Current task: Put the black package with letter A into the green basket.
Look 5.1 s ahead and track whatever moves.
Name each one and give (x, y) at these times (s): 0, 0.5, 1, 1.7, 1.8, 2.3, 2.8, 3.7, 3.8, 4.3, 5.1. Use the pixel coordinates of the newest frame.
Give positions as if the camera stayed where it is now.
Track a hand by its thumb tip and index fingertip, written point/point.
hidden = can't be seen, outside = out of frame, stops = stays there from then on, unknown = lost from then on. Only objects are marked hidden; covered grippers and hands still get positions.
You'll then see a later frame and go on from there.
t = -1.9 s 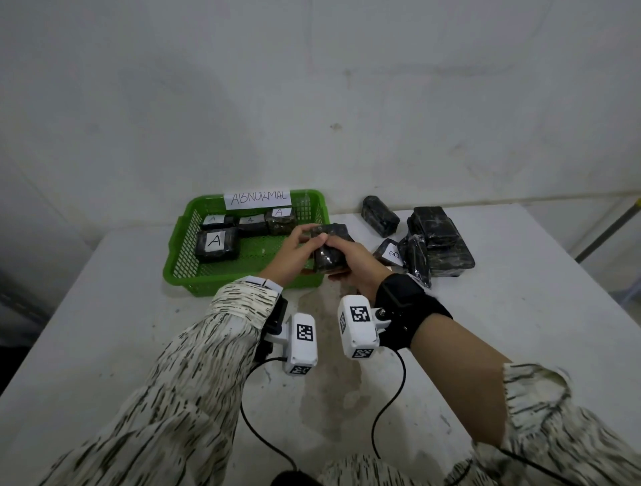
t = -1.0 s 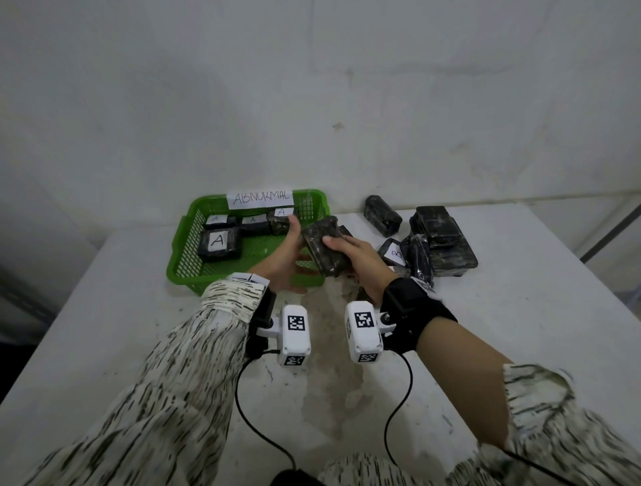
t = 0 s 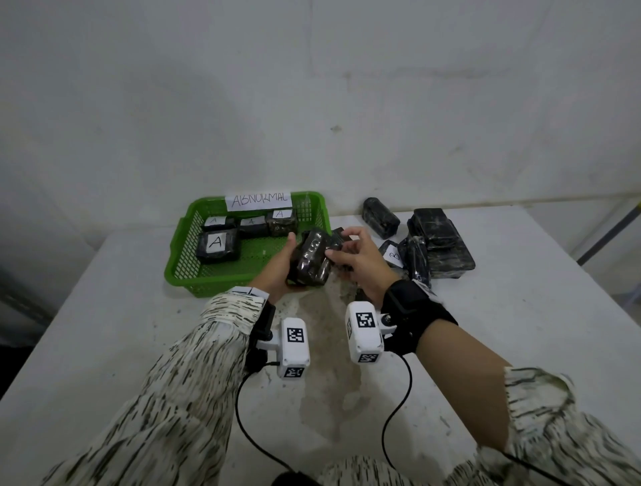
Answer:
black package with red letter A: (311, 258) (315, 264) (318, 250) (301, 259) (298, 257) (260, 222) (249, 228) (257, 232) (258, 231) (254, 236) (256, 238)
left hand: (295, 233)/(319, 248) (319, 246)/(325, 252) (298, 230)/(290, 222) (287, 237)/(284, 241) (285, 241)/(279, 239) (250, 227)/(246, 225) (242, 237)/(251, 242) (243, 246)/(247, 233) (247, 245)/(252, 232) (200, 240)/(188, 232) (276, 228)/(271, 221)
right hand: (327, 252)/(340, 238) (312, 254)/(334, 227) (328, 241)/(328, 243) (318, 274)/(312, 231) (311, 270)/(312, 223) (268, 225)/(274, 225) (257, 222)/(271, 233) (279, 228)/(276, 233) (267, 219)/(267, 230) (259, 236)/(261, 238) (322, 202)/(323, 197)

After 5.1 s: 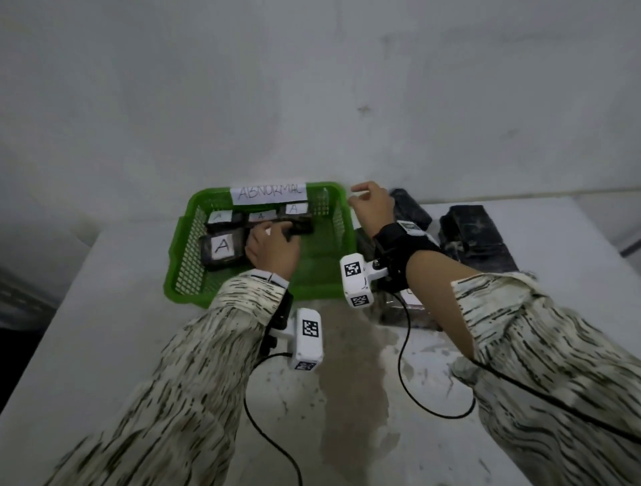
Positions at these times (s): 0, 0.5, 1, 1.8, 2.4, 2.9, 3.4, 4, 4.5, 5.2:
long black package with blue letter A: (371, 247) (371, 247) (391, 238) (374, 306) (356, 324) (359, 331) (367, 346) (372, 352) (366, 298) (340, 236)
left hand: (293, 235)/(287, 223) (359, 256)/(344, 238) (353, 258)/(345, 244) (349, 290)/(333, 277) (337, 308)/(314, 293) (344, 313)/(322, 291) (353, 311)/(342, 289) (361, 316)/(347, 287) (358, 269)/(341, 253) (349, 204)/(331, 211)
right hand: (347, 201)/(348, 195) (374, 256)/(388, 241) (393, 239)/(401, 237) (398, 297)/(390, 289) (365, 314)/(370, 303) (366, 322)/(376, 311) (362, 312)/(358, 306) (368, 302)/(357, 304) (364, 272)/(364, 262) (373, 216)/(358, 205)

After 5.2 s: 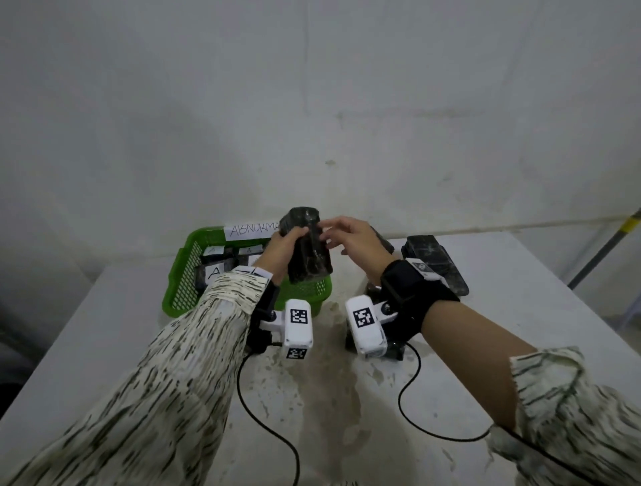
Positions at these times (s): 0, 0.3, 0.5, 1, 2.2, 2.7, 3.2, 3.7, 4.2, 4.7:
long black package with blue letter A: (306, 245) (322, 250) (325, 252) (321, 244) (315, 254) (313, 264) (322, 258) (312, 266) (317, 272) (309, 258)
left hand: (312, 223)/(302, 234) (321, 230)/(318, 232) (323, 224)/(312, 233) (323, 236)/(317, 234) (316, 247)/(299, 233) (314, 242)/(306, 235) (309, 244)/(287, 240) (305, 239)/(311, 243) (312, 244)/(311, 235) (306, 246)/(292, 234)
right hand: (331, 231)/(320, 224) (324, 224)/(328, 221) (323, 226)/(326, 222) (312, 259)/(320, 238) (310, 271)/(318, 250) (308, 276)/(317, 255) (310, 263)/(325, 238) (322, 260)/(311, 245) (312, 252)/(324, 236) (307, 273)/(322, 233)

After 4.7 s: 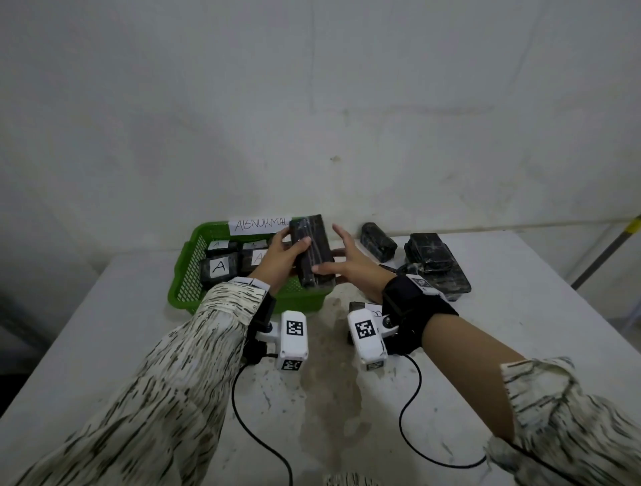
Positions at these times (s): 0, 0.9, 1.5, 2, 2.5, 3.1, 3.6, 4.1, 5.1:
long black package with blue letter A: (312, 252) (315, 262) (336, 265) (332, 265) (307, 255) (246, 272) (213, 285) (223, 288) (223, 288)
left hand: (310, 240)/(296, 228) (299, 244)/(314, 264) (323, 259)/(322, 242) (325, 248)/(326, 241) (269, 230)/(292, 242) (196, 273)/(188, 273) (177, 305)/(171, 299) (223, 273)/(201, 255) (339, 275)/(327, 282)
right hand: (311, 266)/(327, 228) (311, 270)/(309, 247) (322, 304)/(325, 264) (332, 296)/(327, 259) (326, 243)/(331, 256) (257, 266)/(270, 260) (227, 286)/(239, 278) (273, 252)/(273, 246) (369, 253)/(371, 232)

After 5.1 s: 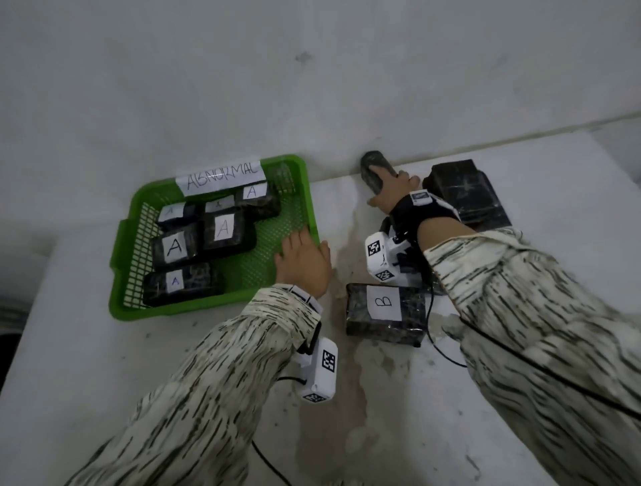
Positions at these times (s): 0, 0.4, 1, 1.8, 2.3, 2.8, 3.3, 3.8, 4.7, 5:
black package with wide A label: (379, 173) (365, 175) (332, 257) (315, 266) (312, 284) (304, 274) (301, 288) (300, 265) (304, 273) (305, 281)
left hand: (329, 247)/(317, 251) (323, 235)/(302, 222) (303, 260)/(292, 243) (300, 261)/(277, 232) (294, 254)/(291, 240) (265, 247)/(274, 232) (271, 240)/(303, 250) (292, 261)/(290, 236) (299, 265)/(287, 239) (305, 283)/(293, 240)
right hand: (373, 199)/(375, 166) (385, 168)/(383, 165) (350, 254)/(333, 270) (309, 278)/(326, 239) (302, 278)/(308, 271) (313, 271)/(304, 240) (300, 262)/(301, 259) (299, 288)/(304, 263) (307, 295)/(313, 268) (301, 276)/(306, 246)

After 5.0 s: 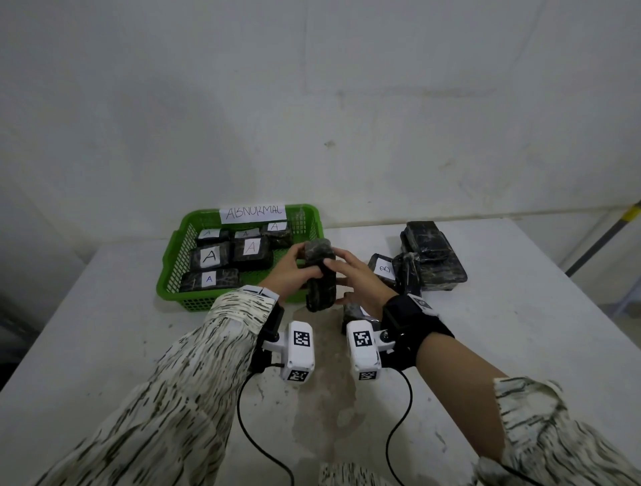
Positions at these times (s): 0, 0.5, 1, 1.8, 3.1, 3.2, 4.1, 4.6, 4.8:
black package with wide A label: (319, 275) (321, 268) (326, 268) (322, 278) (310, 263) (303, 265) (323, 259) (274, 257) (270, 258)
left hand: (322, 271)/(314, 246) (319, 255)/(311, 246) (309, 270)/(301, 252) (318, 268)/(308, 258) (280, 236)/(295, 238) (262, 239)/(296, 251) (308, 255)/(314, 265) (236, 247)/(243, 250) (224, 268)/(223, 272)
right hand: (322, 261)/(324, 248) (319, 279)/(326, 257) (343, 256)/(343, 259) (323, 298)/(322, 256) (340, 255)/(329, 264) (330, 269)/(324, 263) (349, 255)/(337, 263) (291, 257)/(305, 250) (283, 254)/(299, 249)

